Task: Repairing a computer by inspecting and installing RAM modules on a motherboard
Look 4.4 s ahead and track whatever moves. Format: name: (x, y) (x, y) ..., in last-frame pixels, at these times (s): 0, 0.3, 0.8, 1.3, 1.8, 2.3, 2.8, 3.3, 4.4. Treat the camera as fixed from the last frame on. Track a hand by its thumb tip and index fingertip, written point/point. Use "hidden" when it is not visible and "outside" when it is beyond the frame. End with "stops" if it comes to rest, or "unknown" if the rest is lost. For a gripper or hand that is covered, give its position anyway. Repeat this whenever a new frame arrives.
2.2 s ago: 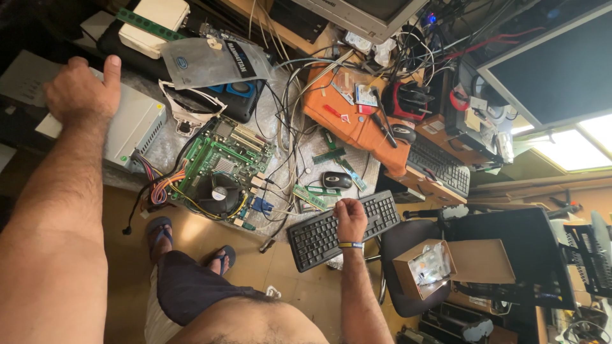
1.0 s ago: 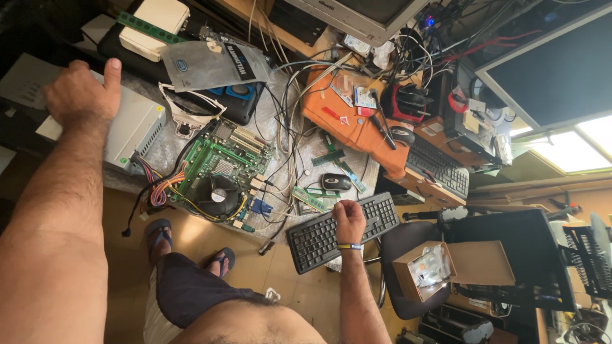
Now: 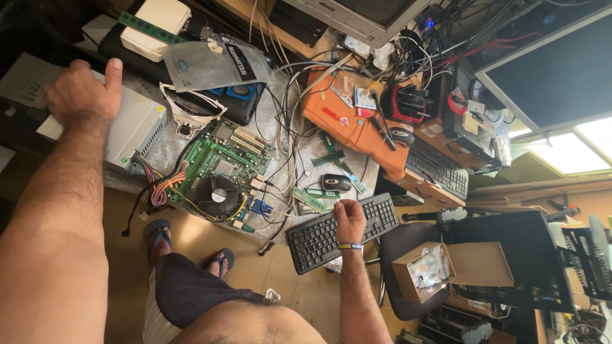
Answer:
right hand: (339, 203)/(339, 205) (338, 204)/(339, 205) (337, 205)/(337, 206) (337, 197)/(337, 199) (335, 192)/(335, 194) stops

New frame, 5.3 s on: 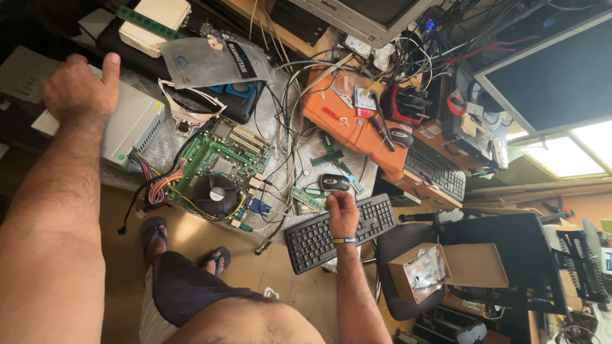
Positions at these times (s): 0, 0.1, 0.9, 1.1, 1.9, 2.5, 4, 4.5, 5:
thin white wire: (307, 206) (307, 206) (307, 207) (307, 208) (306, 207) (305, 207) (301, 223) (302, 228) (302, 229)
left hand: (114, 54)/(84, 70) (114, 54)/(85, 71) (113, 54)/(83, 71) (113, 54)/(84, 68) (112, 54)/(84, 69) (121, 65)/(83, 78) stops
right hand: (330, 196)/(332, 198) (331, 197)/(331, 197) (330, 197)/(330, 199) (329, 197)/(330, 198) (328, 197)/(329, 199) (328, 198)/(328, 199) (317, 217)/(317, 219) stops

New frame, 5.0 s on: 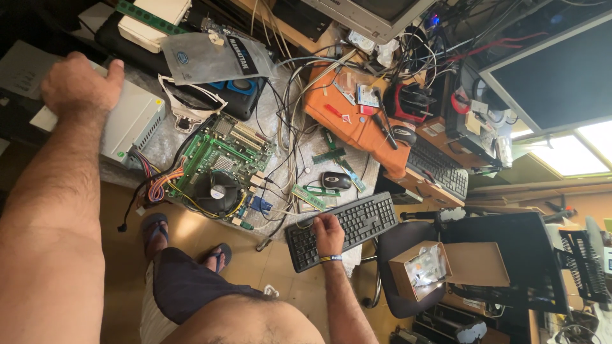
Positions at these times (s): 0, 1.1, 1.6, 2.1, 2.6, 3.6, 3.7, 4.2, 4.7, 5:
left hand: (118, 62)/(83, 73) (118, 63)/(82, 72) (117, 62)/(82, 72) (117, 62)/(82, 73) (117, 62)/(82, 73) (115, 62)/(80, 75) (115, 62)/(80, 75) (115, 63)/(80, 74) (113, 56)/(83, 74) (119, 60)/(96, 75)

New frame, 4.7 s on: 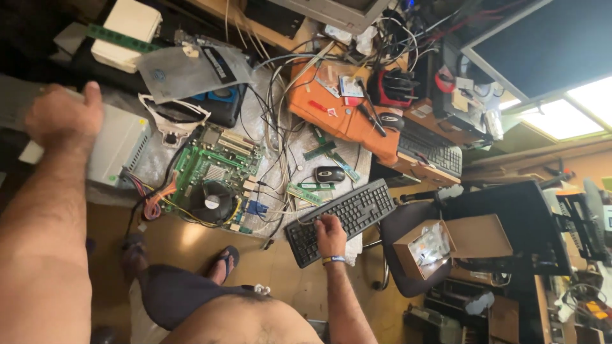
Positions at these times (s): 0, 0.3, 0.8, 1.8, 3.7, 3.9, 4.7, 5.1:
black power cord plug: hidden hidden (27, 142) hidden hidden hidden (19, 232) (9, 238)
left hand: (93, 82)/(67, 103) (100, 85)/(80, 102) (37, 144)/(44, 132) (49, 163)/(42, 152) unknown
right hand: (319, 222)/(321, 219) (311, 215)/(317, 208) (35, 178)/(60, 98) (58, 175)/(73, 99) (341, 235)/(344, 234) (342, 239)/(346, 239) (323, 224)/(326, 226) (331, 222)/(333, 222)

